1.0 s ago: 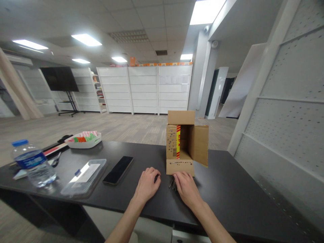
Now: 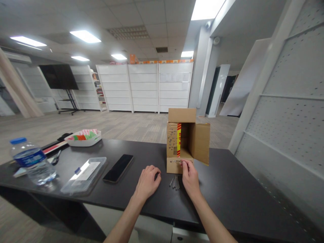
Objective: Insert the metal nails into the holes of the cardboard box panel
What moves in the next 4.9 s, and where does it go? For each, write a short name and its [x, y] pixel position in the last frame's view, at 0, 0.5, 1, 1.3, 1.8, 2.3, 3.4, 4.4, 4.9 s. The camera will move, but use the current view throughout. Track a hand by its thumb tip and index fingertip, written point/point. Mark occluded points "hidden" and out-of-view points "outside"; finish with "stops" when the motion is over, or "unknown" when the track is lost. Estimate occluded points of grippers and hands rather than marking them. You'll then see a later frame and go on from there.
right hand: [184, 162]/[180, 162] [183, 162]/[179, 162] [181, 164]/[178, 164] [180, 165]/[177, 161] [180, 166]/[175, 162] [175, 175]/[172, 174] [171, 185]/[169, 181] [173, 184]/[169, 178] [174, 186]/[169, 179]

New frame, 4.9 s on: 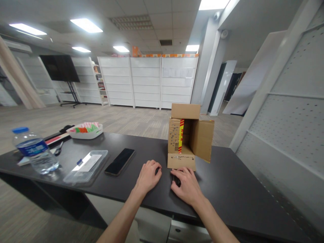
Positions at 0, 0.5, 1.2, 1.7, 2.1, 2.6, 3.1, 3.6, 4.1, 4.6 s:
metal nail: hidden hidden [175, 169] [183, 156] [183, 156] [181, 156] [179, 156] stops
right hand: [175, 181]/[170, 174] [174, 179]/[169, 175] [177, 169]/[173, 170] [189, 156]/[186, 156] [189, 154]/[186, 154] [187, 155]/[184, 155] [183, 157]/[179, 155] [181, 160]/[178, 161] [181, 160]/[177, 158] [180, 161]/[177, 161]

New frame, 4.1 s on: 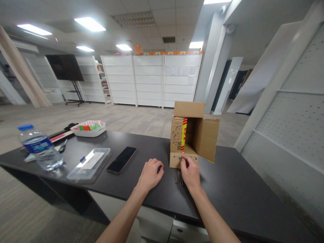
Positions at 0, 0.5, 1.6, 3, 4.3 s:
metal nail: hidden hidden hidden [177, 171] [182, 155]
right hand: [183, 159]/[180, 157] [183, 161]/[180, 160] [176, 181]/[174, 175] [178, 171]/[176, 174] [187, 156]/[183, 155]

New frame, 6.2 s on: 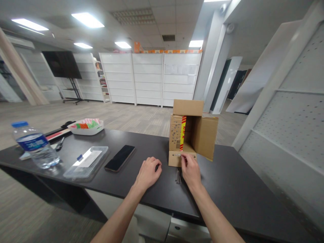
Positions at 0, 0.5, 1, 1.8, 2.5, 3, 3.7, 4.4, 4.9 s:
right hand: [183, 157]/[180, 156] [183, 159]/[179, 155] [183, 160]/[180, 155] [183, 160]/[180, 155] [183, 161]/[180, 155] [182, 165]/[179, 165] [177, 170]/[175, 169] [177, 171]/[173, 171] [173, 173]/[172, 172]

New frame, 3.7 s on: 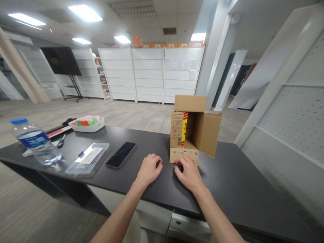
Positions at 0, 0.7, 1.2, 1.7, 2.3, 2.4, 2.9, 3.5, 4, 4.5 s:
metal nail: hidden hidden hidden hidden hidden hidden hidden [176, 163] [185, 154] [185, 153]
right hand: [178, 167]/[176, 166] [178, 168]/[175, 168] [174, 170]/[173, 169] [169, 173]/[172, 168] [167, 173]/[172, 170] [166, 173]/[171, 170] [169, 169]/[172, 170] [176, 161]/[177, 168] [189, 154]/[185, 156] [189, 154]/[186, 154]

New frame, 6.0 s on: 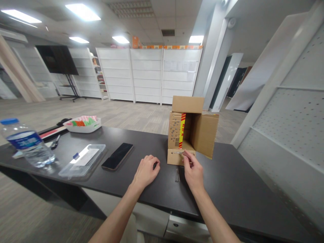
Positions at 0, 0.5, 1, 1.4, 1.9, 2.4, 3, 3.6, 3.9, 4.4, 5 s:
right hand: [185, 157]/[183, 152] [184, 160]/[183, 148] [183, 161]/[183, 149] [183, 160]/[181, 153] [182, 163]/[178, 163] [178, 170]/[174, 167] [177, 172]/[172, 171] [170, 174]/[170, 172] [167, 177]/[169, 172] [170, 178]/[168, 171] [173, 179]/[167, 170]

